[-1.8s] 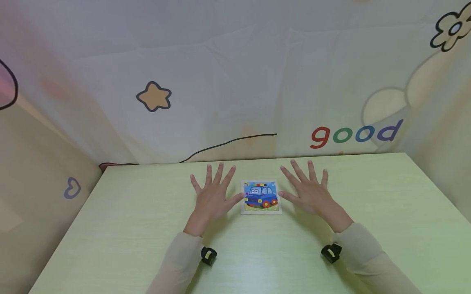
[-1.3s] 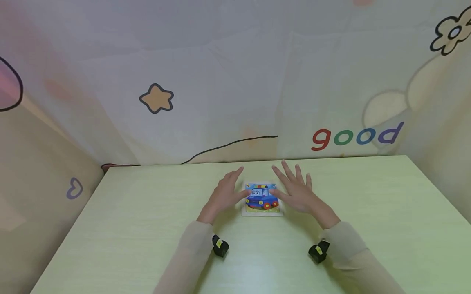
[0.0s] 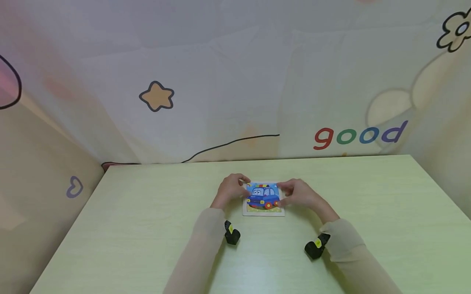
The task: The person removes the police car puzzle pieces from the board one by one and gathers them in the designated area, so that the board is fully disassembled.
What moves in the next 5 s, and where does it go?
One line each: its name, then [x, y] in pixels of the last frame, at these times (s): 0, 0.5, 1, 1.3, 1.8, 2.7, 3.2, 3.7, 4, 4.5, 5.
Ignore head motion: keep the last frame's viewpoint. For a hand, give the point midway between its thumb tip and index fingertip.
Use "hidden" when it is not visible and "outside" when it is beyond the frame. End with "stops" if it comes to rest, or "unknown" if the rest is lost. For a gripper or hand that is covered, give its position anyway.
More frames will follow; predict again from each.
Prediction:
light blue corner puzzle piece with yellow spot: [252, 187] [252, 187] [251, 186] [251, 186] [248, 184] [186, 201] stops
left hand: [252, 185] [252, 185] [252, 185] [252, 184] [247, 181] [191, 195] [190, 197] [191, 196] [206, 191] [251, 187] [262, 184]

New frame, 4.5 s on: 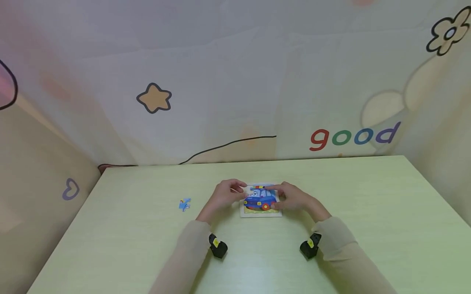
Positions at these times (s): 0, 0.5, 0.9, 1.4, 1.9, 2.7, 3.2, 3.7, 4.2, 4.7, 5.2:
puzzle piece with police siren lights: [260, 188] [260, 188] [260, 188] [260, 187] [257, 188] [209, 198] [200, 203] [200, 203] [201, 202] [202, 203] hidden
left hand: [248, 188] [259, 185] [259, 185] [260, 185] [256, 183] [212, 192] [203, 193] [204, 198] [205, 197] [204, 197] [227, 191]

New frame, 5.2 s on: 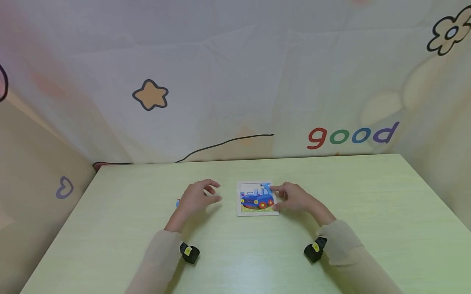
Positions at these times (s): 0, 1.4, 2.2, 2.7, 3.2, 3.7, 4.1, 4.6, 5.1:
light blue corner puzzle piece with car window: [267, 188] [267, 188] [267, 188] [267, 188] [267, 187] [267, 187] [267, 187] [257, 186] [221, 197]
left hand: [224, 190] [265, 186] [264, 187] [265, 187] [264, 187] [264, 186] [267, 183] [259, 183] [225, 194]

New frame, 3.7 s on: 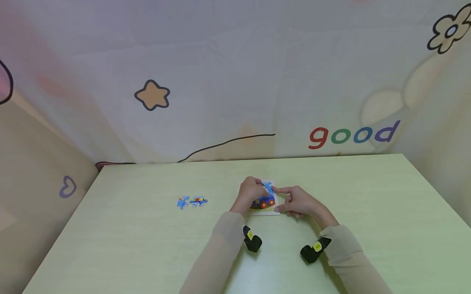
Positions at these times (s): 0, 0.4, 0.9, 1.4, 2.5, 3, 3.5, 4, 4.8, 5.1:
light blue corner puzzle piece with car window: [269, 187] [269, 186] [259, 185] [222, 197] [214, 201] stops
left hand: [266, 186] [269, 183] [261, 183] [227, 194] [219, 198] [230, 194] [249, 194] stops

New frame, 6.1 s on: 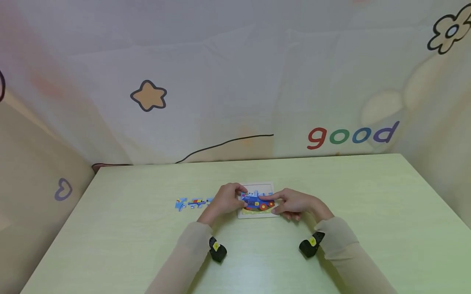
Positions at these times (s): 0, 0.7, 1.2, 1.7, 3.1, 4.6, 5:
blue puzzle piece with car hood: [246, 198] [245, 197] [241, 196] [193, 209] [179, 218] stops
left hand: [250, 195] [248, 194] [242, 193] [198, 204] [183, 210] [259, 195] [260, 194]

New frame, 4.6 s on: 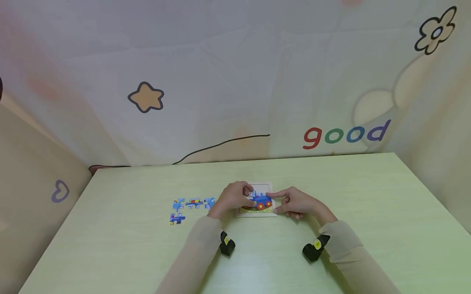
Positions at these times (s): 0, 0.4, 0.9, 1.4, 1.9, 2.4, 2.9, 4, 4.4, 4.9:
blue puzzle piece with eye and headlight: [255, 198] [254, 197] [255, 197] [254, 197] [250, 197] [213, 207] [195, 215] stops
left hand: [256, 194] [257, 194] [259, 194] [258, 193] [253, 190] [219, 200] [202, 210] [217, 204] [248, 197] [264, 193]

